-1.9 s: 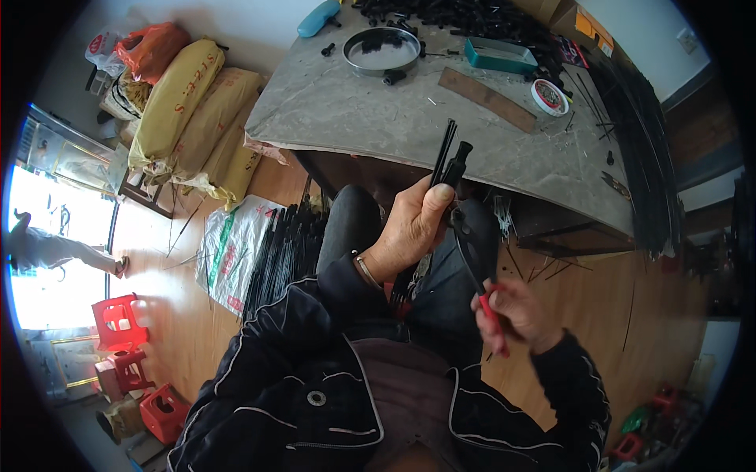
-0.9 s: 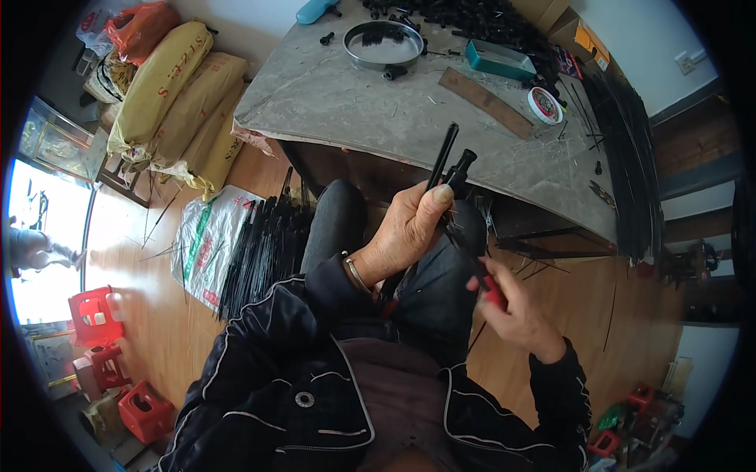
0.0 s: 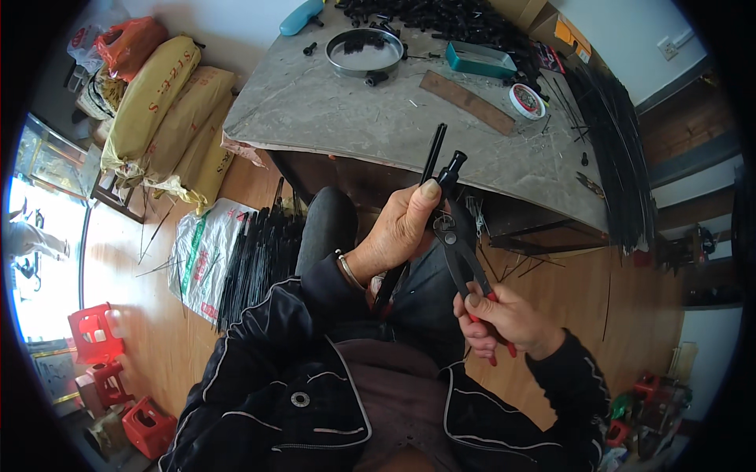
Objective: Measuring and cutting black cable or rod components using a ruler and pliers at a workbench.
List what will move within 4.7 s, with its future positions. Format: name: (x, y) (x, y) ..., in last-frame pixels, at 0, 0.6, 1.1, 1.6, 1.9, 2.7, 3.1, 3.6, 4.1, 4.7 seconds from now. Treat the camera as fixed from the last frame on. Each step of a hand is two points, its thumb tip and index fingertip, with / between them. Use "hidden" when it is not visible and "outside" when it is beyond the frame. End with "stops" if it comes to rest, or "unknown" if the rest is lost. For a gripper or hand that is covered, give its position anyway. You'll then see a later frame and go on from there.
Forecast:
red-handled end-cutting pliers: (468, 277) (498, 243) (486, 234) (466, 272) (474, 246) (467, 281) (467, 289) (474, 288) (458, 283) (453, 281)
left hand: (432, 181)/(441, 222) (419, 176)/(433, 196) (442, 188)/(433, 199) (447, 196)/(440, 206) (437, 181)/(438, 202) (424, 191)/(439, 211) (436, 208)/(443, 218) (452, 223)/(447, 223) (421, 194)/(440, 219) (429, 178)/(448, 225)
right hand: (468, 295)/(463, 316) (521, 261)/(531, 245) (510, 260)/(519, 241) (465, 297)/(462, 290) (486, 266)/(490, 239) (471, 326)/(466, 321) (479, 307)/(462, 312) (485, 314)/(479, 323) (469, 308)/(448, 305) (464, 301)/(432, 297)

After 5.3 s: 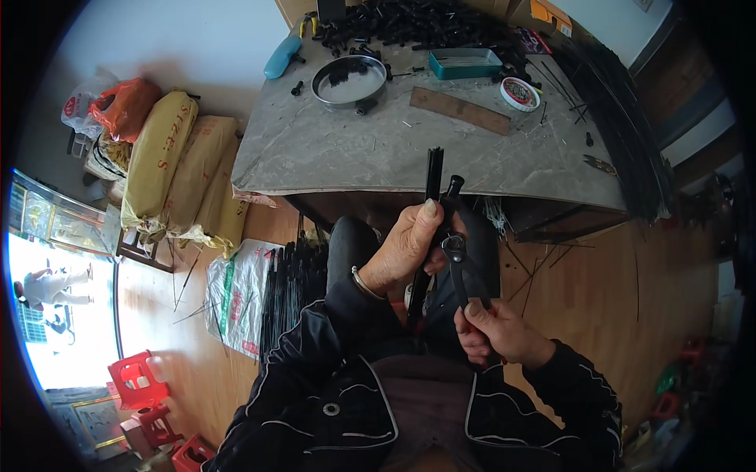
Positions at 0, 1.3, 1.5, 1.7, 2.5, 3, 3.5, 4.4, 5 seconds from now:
red-handled end-cutting pliers: (465, 293) (519, 68) (524, 65) (532, 111) (473, 192) (469, 191) (467, 201) (471, 279) (487, 298)
bundle of black umbrella ribs: (428, 238) (406, 206) (409, 214) (408, 221) (420, 239) (403, 231) (404, 234) (394, 228) (416, 236)
left hand: (430, 198)/(458, 243) (405, 170)/(429, 195) (408, 176)/(432, 201) (409, 184)/(434, 199) (429, 213)/(438, 207) (401, 197)/(429, 193) (408, 199)/(429, 194) (389, 183)/(428, 214) (420, 198)/(450, 237)
right hand: (467, 306)/(460, 331) (522, 81)/(533, 82) (526, 78)/(538, 85) (515, 106)/(515, 124) (448, 184)/(449, 191) (440, 200)/(431, 210) (437, 209)/(428, 219) (471, 301)/(460, 292) (474, 306)/(458, 308)

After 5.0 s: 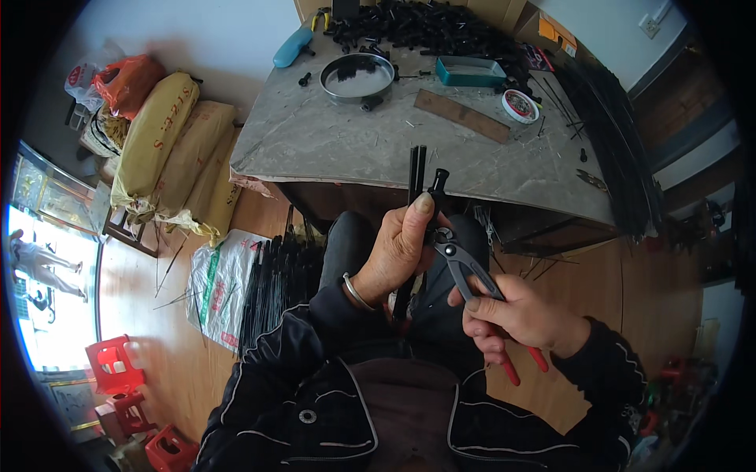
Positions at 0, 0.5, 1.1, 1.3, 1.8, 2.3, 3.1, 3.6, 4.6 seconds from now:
red-handled end-cutting pliers: (483, 293) (492, 272) (468, 199) (485, 164) (501, 165) stops
bundle of black umbrella ribs: (415, 230) (411, 225) (400, 213) (360, 197) (370, 222) (497, 255) (409, 263) (424, 254) (417, 225)
left hand: (423, 192)/(446, 234) (417, 180)/(441, 219) (410, 168)/(420, 186) (367, 127)/(370, 149) (223, 167)/(256, 175) (512, 272)/(507, 226) (425, 208)/(416, 218) (428, 187)/(431, 201) (373, 75)/(374, 69)
right hand: (468, 301)/(451, 303) (484, 284)/(470, 272) (468, 218)/(480, 198) (482, 178)/(496, 160) (445, 292)/(426, 265) (472, 242)/(470, 244) (420, 235)/(422, 230) (428, 226)/(431, 228) (430, 210)/(428, 207)

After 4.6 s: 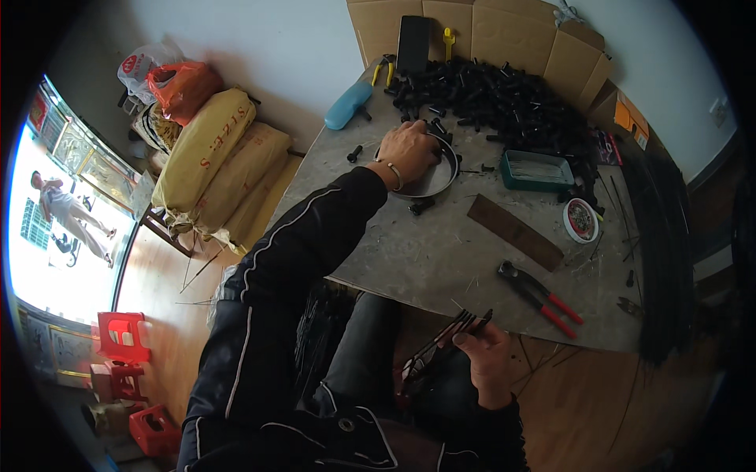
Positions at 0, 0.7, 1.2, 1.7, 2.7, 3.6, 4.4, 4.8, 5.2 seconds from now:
bundle of black umbrella ribs: (437, 348) (440, 356) (423, 376) (420, 373) (421, 372) (430, 377) (426, 396) (412, 379) (412, 389)
small black plastic cap: hidden (464, 289) (440, 324) (437, 321) (435, 321) (446, 331) (442, 366) (428, 324) (417, 338)
left hand: (430, 157)/(432, 147) (461, 275)/(465, 280) (436, 312)/(452, 312) (434, 308)/(446, 310) (427, 308)/(444, 309) (442, 336)/(453, 317) (434, 371)/(457, 356) (439, 331)/(435, 310) (429, 342)/(425, 327)
right hand: (454, 336)/(453, 332) (449, 332)/(445, 328) (433, 349)/(429, 345) (430, 346)/(426, 343) (425, 345)/(422, 342) (439, 342)/(435, 339) (425, 366)/(425, 364) (422, 337)/(429, 343) (418, 349)/(424, 351)

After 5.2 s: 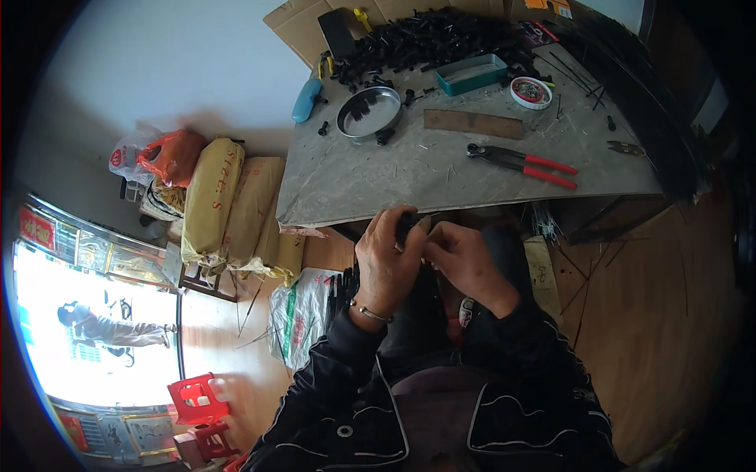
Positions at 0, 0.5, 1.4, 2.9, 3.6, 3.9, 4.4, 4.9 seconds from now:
red-handled end-cutting pliers: (521, 163) (521, 163) (521, 163) (514, 159) (471, 225) (469, 236) (460, 262) (447, 285)
bundle of black umbrella ribs: (431, 283) (422, 290) (418, 296) (409, 275) (409, 266) (405, 268) (397, 272) (394, 277)
small black plastic cap: (409, 224) (396, 241) (395, 242) hidden hidden hidden hidden hidden
left hand: (421, 225)/(410, 212) (409, 241)/(401, 230) (390, 245)/(415, 253) (378, 215)/(426, 235) (381, 206)/(425, 230) (376, 207)/(420, 231) (368, 213)/(416, 239) (362, 223)/(412, 244)
right hand: (421, 242)/(432, 248) (415, 252)/(415, 260) (429, 263)/(430, 257) (521, 169)/(532, 162) (503, 215)/(500, 210) (493, 247)/(495, 240) (475, 285)/(472, 268) (465, 297)/(465, 287)

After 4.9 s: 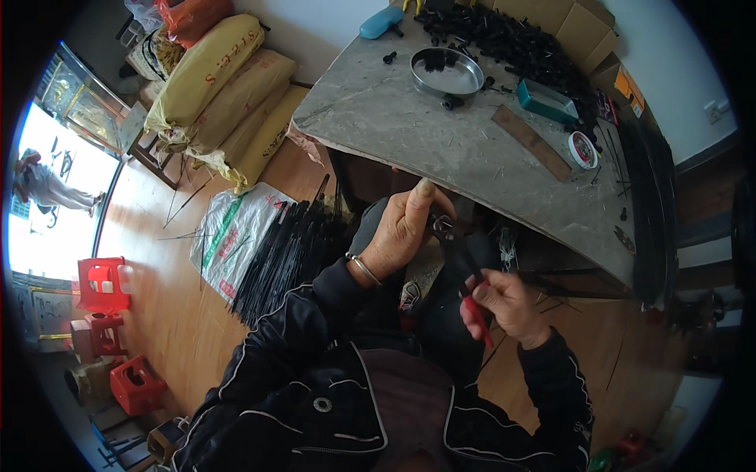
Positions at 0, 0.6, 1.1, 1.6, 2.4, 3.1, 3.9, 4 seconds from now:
red-handled end-cutting pliers: (464, 276) (465, 284) (461, 294) (586, 148) (591, 128) (612, 146) (498, 190) (493, 187)
bundle of black umbrella ribs: (423, 245) (422, 254) (424, 256) (429, 250) (431, 247) (441, 267) (428, 252) (425, 250)
left hand: (426, 176)/(449, 221) (432, 185)/(453, 233) (438, 193)/(451, 249) (430, 187)/(453, 230) (435, 185)/(455, 227) (451, 207)/(469, 240) (427, 214)/(450, 197) (428, 214)/(448, 199)
right hand: (476, 294)/(476, 285) (464, 292)/(453, 303) (459, 304)/(456, 334) (582, 162)/(589, 159) (588, 142)/(593, 146) (595, 138)/(594, 154) (463, 195)/(453, 206) (458, 193)/(449, 205)

